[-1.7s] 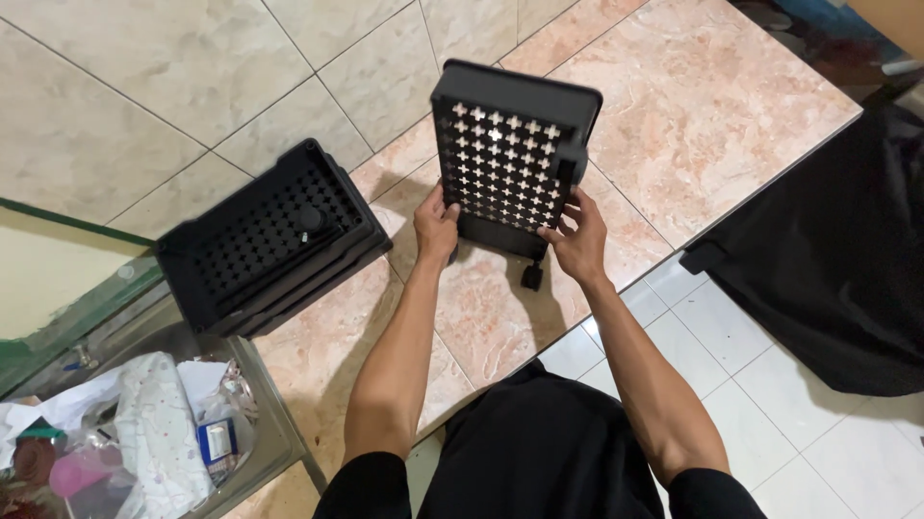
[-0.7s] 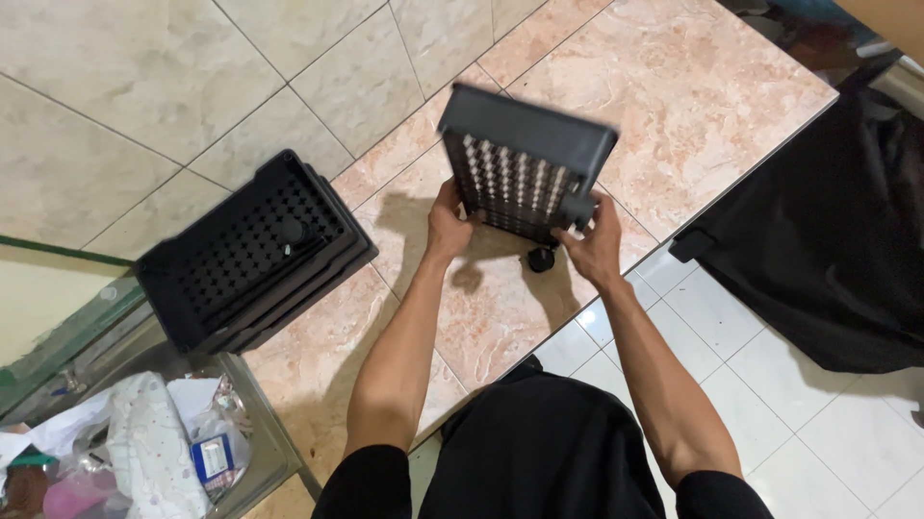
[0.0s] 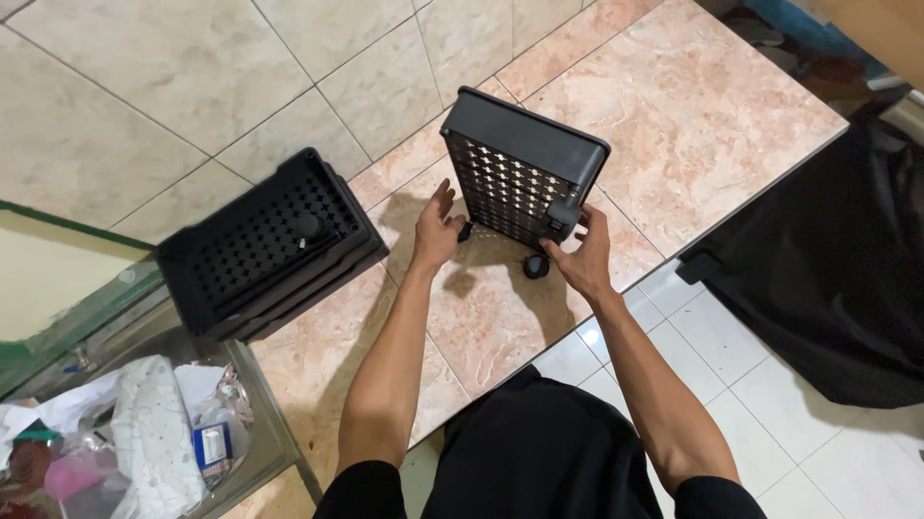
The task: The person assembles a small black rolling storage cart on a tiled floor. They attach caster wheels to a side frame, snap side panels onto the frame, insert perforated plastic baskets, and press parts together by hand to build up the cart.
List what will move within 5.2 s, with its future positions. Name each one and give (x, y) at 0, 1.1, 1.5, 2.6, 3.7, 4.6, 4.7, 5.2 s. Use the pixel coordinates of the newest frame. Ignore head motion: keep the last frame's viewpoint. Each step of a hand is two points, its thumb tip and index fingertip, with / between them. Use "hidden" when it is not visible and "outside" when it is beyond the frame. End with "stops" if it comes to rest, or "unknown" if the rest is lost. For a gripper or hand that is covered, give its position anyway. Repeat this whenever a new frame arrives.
black caster wheel: (308, 226) (308, 226) (307, 246) (292, 265) (439, 321) (391, 320) stops
left hand: (463, 215)/(446, 171) (314, 281)/(311, 266) (283, 260)/(280, 248) (263, 259)/(278, 239) (413, 335)/(428, 302) (385, 329)/(397, 299) (396, 335)/(399, 304) (391, 337)/(375, 305)
right hand: (543, 239)/(580, 200) (369, 271)/(376, 267) (302, 250)/(296, 230) (307, 278)/(305, 250) (451, 330)/(454, 301) (395, 337)/(401, 307) (398, 336)/(406, 306) (420, 335)/(427, 294)

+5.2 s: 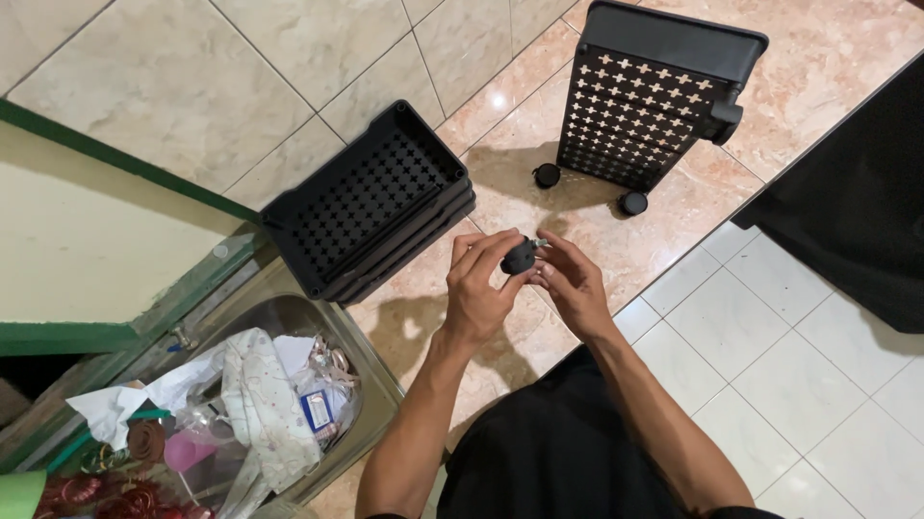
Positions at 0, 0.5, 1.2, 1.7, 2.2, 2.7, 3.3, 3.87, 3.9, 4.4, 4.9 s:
black perforated basket with wheels: (650, 98) (650, 98) (650, 98) (650, 98) (638, 96) (629, 142) (631, 169) (620, 179) (622, 178) stops
black caster wheel: (520, 257) (521, 257) (495, 267) (464, 262) (476, 241) (515, 158) (558, 125) (556, 125) (557, 125) (568, 129) (574, 124)
left hand: (529, 270)/(519, 235) (504, 283)/(513, 267) (502, 279)/(492, 240) (483, 258)/(481, 231) (498, 235)/(492, 212) (535, 150)/(533, 134) (571, 107)/(580, 101) (571, 113)/(564, 113) (573, 113)/(565, 113) (561, 93)/(572, 114) (576, 89)/(576, 110)
right hand: (543, 271)/(542, 233) (518, 283)/(543, 215) (501, 293)/(497, 241) (605, 129)/(612, 109) (661, 86)/(684, 12) (645, 147)/(691, 75) (639, 142)/(678, 94) (591, 91)/(587, 80) (591, 91)/(585, 77) (604, 94)/(587, 87) (623, 136)/(622, 88)

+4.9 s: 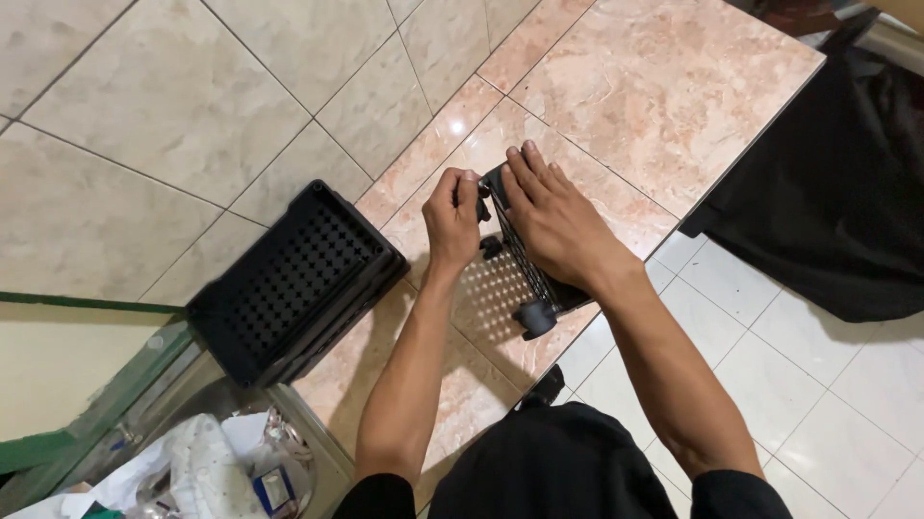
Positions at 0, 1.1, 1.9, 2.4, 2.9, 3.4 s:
black caster wheel: (475, 200) (466, 197) (463, 196) stops
right hand: (517, 215)/(511, 169) (503, 224)/(496, 181) (510, 233)/(495, 182) (507, 236)/(492, 182) stops

